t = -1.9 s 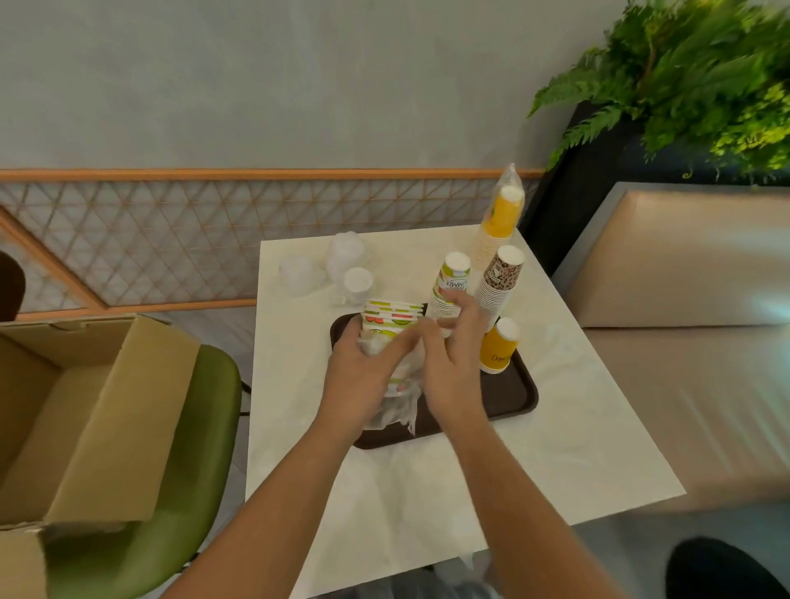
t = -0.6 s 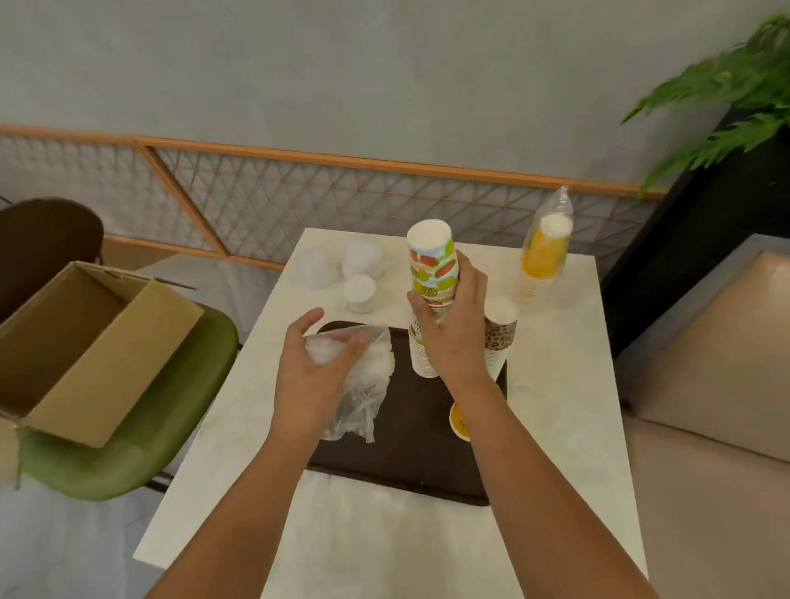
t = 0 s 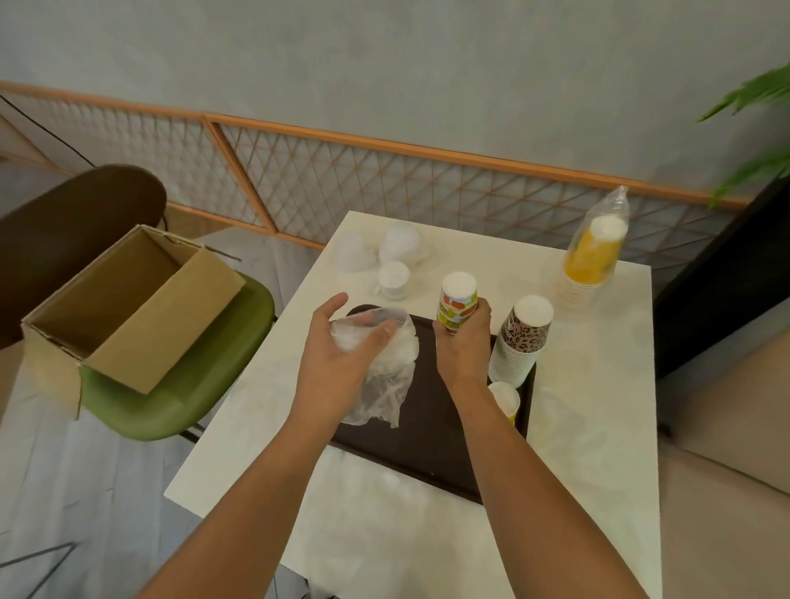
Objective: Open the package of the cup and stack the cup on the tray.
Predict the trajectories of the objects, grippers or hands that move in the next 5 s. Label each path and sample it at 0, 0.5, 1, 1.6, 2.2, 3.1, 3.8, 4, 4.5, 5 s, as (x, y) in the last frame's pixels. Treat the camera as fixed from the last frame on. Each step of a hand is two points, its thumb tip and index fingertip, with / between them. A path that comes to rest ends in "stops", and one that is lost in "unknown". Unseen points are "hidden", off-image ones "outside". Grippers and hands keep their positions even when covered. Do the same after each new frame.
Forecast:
clear plastic sleeve: (381, 367) (386, 370) (390, 368) (373, 377) (362, 381) (306, 457) (356, 537) (367, 553) (397, 538) (411, 535)
left hand: (390, 319)/(347, 289) (394, 321)/(354, 292) (399, 321)/(362, 292) (396, 323)/(378, 288) (340, 346)/(352, 352) (234, 397)/(243, 421) (251, 441)/(264, 467) (264, 462)/(272, 487) (331, 529)/(332, 482) (346, 533)/(348, 480)
right hand: (437, 322)/(472, 299) (438, 322)/(483, 294) (443, 325)/(477, 307) (422, 368)/(430, 313) (365, 401)/(391, 382) (416, 466)/(398, 482) (524, 575)/outside (526, 573)/outside (546, 580)/(547, 566) (349, 520)/(365, 482)

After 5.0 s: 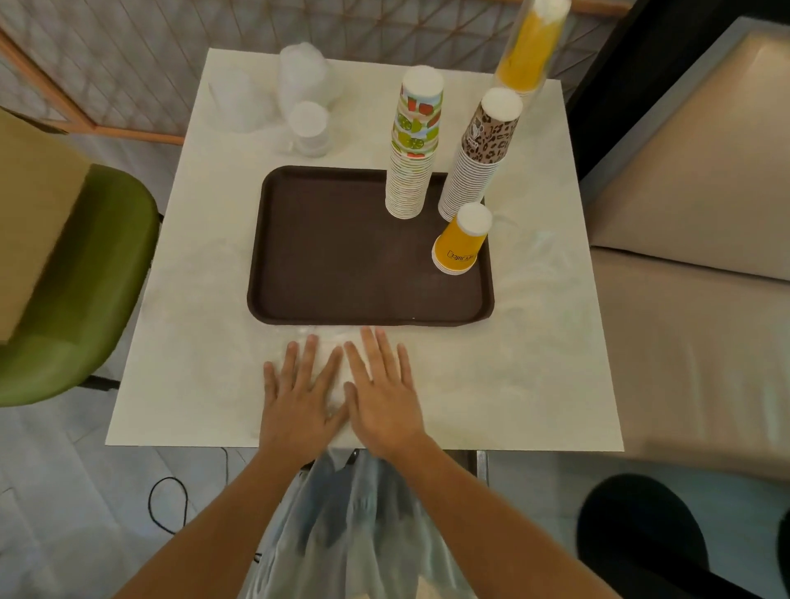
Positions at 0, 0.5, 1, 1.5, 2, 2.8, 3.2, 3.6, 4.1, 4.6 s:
clear plastic sleeve: (413, 371) (409, 377) (401, 379) (399, 381) (404, 378) (403, 373) (405, 380) (407, 379) (395, 372) (395, 372)
left hand: (351, 393)/(332, 350) (354, 398)/(330, 347) (353, 399)/(332, 348) (352, 396)/(335, 346) (346, 360)/(335, 341) (380, 324)/(381, 315) (376, 338)/(375, 328) (364, 353)/(361, 335) (327, 364)/(304, 350) (354, 321)/(331, 276)
right hand: (350, 380)/(353, 342) (377, 379)/(384, 339) (464, 373)/(472, 337) (492, 359)/(512, 330) (492, 347)/(505, 320) (472, 344)/(493, 326) (469, 342)/(496, 321) (482, 357)/(498, 331) (481, 361)/(498, 330) (470, 343)/(505, 304)

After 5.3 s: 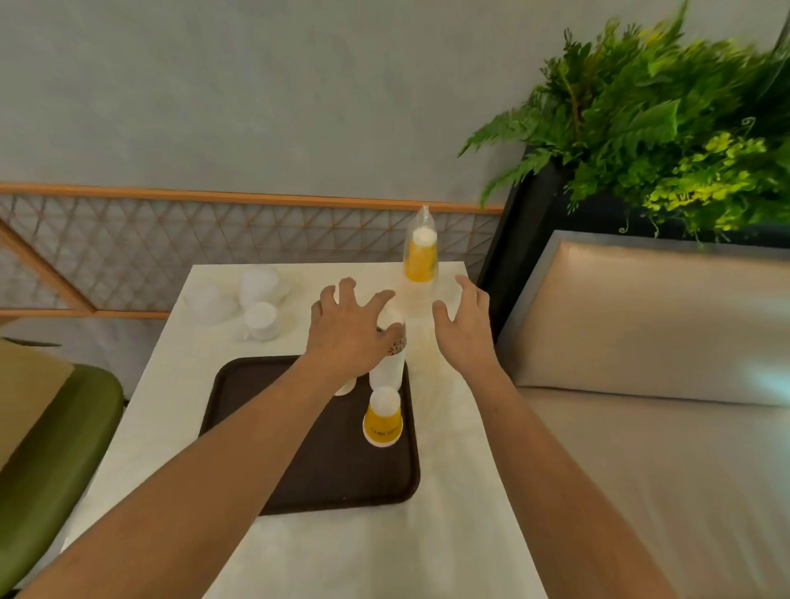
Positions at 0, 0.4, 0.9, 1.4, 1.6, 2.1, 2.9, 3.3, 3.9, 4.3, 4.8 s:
plastic-wrapped stack of yellow cups: (421, 263) (421, 259) (417, 258) (463, 275) (469, 272) (399, 326) (236, 442) (292, 453) (359, 427) (360, 439) (314, 449)
left hand: (397, 321)/(388, 286) (393, 316)/(368, 306) (394, 314)/(365, 294) (395, 319)/(365, 290) (396, 310)/(364, 281) (327, 296)/(300, 274) (169, 438)/(126, 360) (222, 395)/(245, 396) (199, 254)/(217, 285) (148, 267)/(131, 248) (302, 387)/(256, 344)
right hand: (438, 299)/(458, 274) (420, 274)/(453, 250) (408, 264)/(428, 252) (479, 260)/(500, 271) (502, 267)/(511, 278) (444, 339)/(423, 326) (174, 550)/(255, 407) (233, 514)/(281, 429) (318, 476)/(371, 389) (319, 500)/(368, 404) (259, 501)/(314, 402)

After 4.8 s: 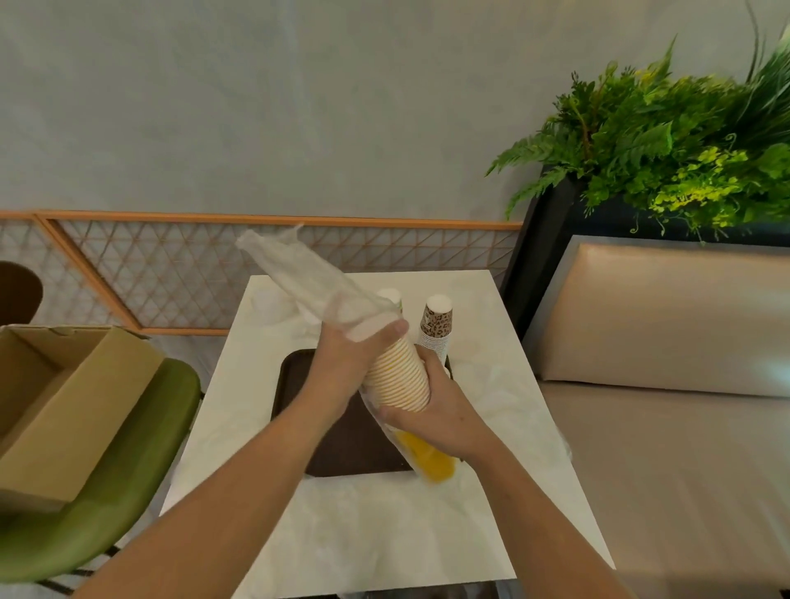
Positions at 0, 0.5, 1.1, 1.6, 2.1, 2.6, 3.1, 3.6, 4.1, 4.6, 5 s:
plastic-wrapped stack of yellow cups: (401, 387) (374, 370) (400, 345) (407, 341) (413, 343) (377, 354) (327, 435) (257, 496) (290, 489) (356, 422) (367, 409)
small stack of yellow paper cups: hidden hidden hidden hidden hidden hidden hidden (293, 394) (424, 336) (476, 375) (470, 366)
left hand: (409, 320)/(372, 292) (376, 287)/(336, 276) (417, 318)/(382, 305) (438, 334)/(414, 319) (407, 298)/(351, 276) (399, 337)/(355, 307) (363, 412)/(326, 355) (306, 469)/(266, 386) (331, 463)/(293, 383) (386, 394)/(345, 339) (394, 383)/(353, 335)
right hand: (374, 409)/(405, 344) (363, 425)/(387, 369) (384, 400)/(411, 354) (387, 395)/(412, 352) (390, 391)/(425, 350) (357, 427)/(382, 372) (347, 364)/(369, 308) (301, 393)/(329, 343) (450, 312)/(462, 309) (446, 364)/(471, 333) (440, 387)/(430, 362)

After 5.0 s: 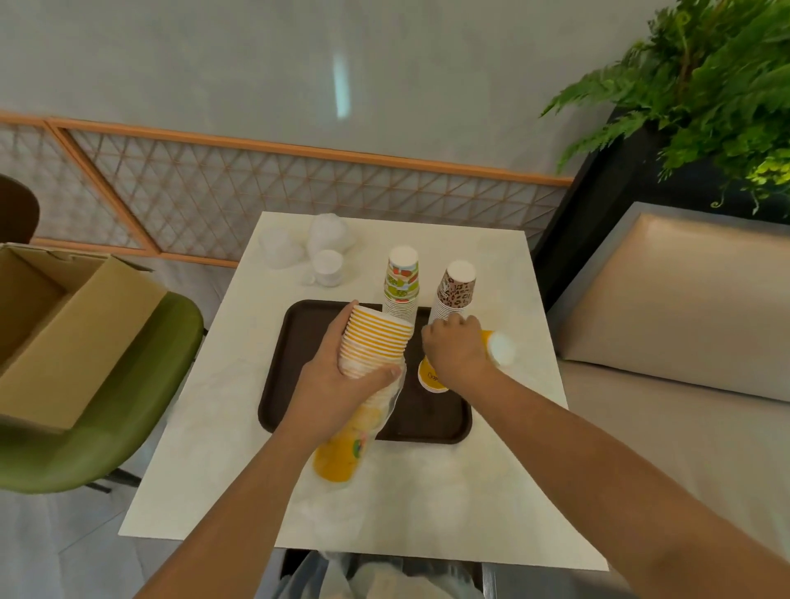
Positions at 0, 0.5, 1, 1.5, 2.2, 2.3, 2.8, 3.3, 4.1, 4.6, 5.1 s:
plastic-wrapped stack of yellow cups: (362, 390) (356, 391) (378, 387) (392, 380) (399, 380) (398, 379) (405, 382) (400, 362) (385, 369) (390, 372) (387, 383)
small stack of yellow paper cups: (486, 347) (446, 356) (438, 362) (458, 350) (476, 344) (476, 344) (476, 344) (476, 344) (476, 344) hidden hidden
small stack of yellow paper cups: hidden hidden hidden hidden (437, 293) (441, 292) (463, 299) (472, 292) (450, 342) stops
left hand: (396, 365)/(355, 303) (387, 364)/(343, 309) (403, 358)/(362, 307) (421, 350)/(378, 301) (433, 351)/(404, 306) (434, 353)/(405, 307) (444, 359)/(417, 310) (424, 315)/(387, 283) (401, 322)/(368, 294) (407, 323)/(372, 295) (418, 361)/(395, 327)
right hand: (449, 364)/(442, 334) (418, 388)/(399, 362) (436, 371)/(434, 332) (448, 336)/(457, 299) (442, 289)/(434, 292) (449, 279)/(438, 278) (454, 278)/(461, 267) (458, 330)/(455, 288) (425, 367)/(455, 327) (429, 367)/(458, 332) (398, 330)/(390, 330)

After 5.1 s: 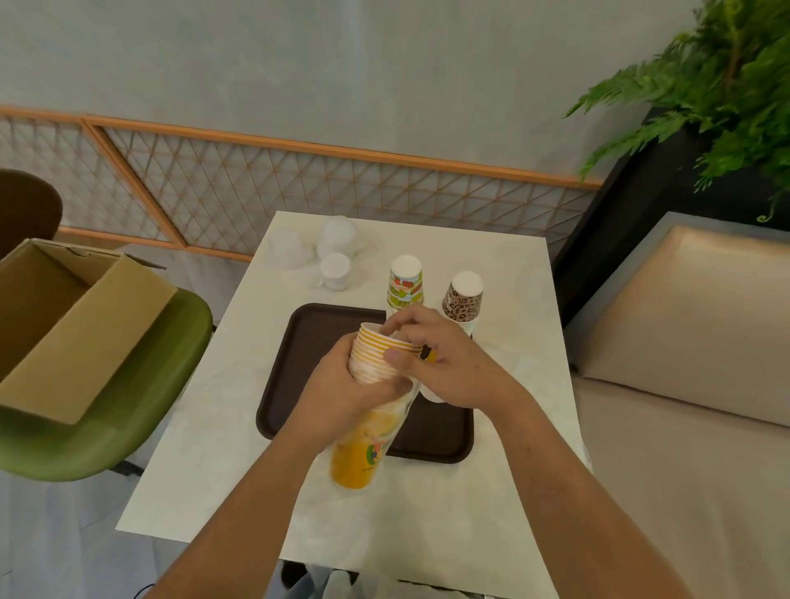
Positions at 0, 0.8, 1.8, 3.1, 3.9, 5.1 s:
plastic-wrapped stack of yellow cups: (373, 405) (345, 418) (362, 416) (387, 405) (386, 382) (379, 392)
small stack of yellow paper cups: (388, 340) (316, 375) (475, 316) (449, 406) stops
left hand: (408, 383)/(387, 344) (394, 400)/(380, 327) (406, 398)/(395, 309) (410, 362)/(385, 336) (416, 350)/(378, 316) (428, 370)/(391, 304)
right hand: (387, 349)/(380, 349) (396, 333)/(394, 323) (437, 344)/(482, 300) (418, 369)/(408, 347) (433, 370)/(422, 372) (462, 273)/(442, 287)

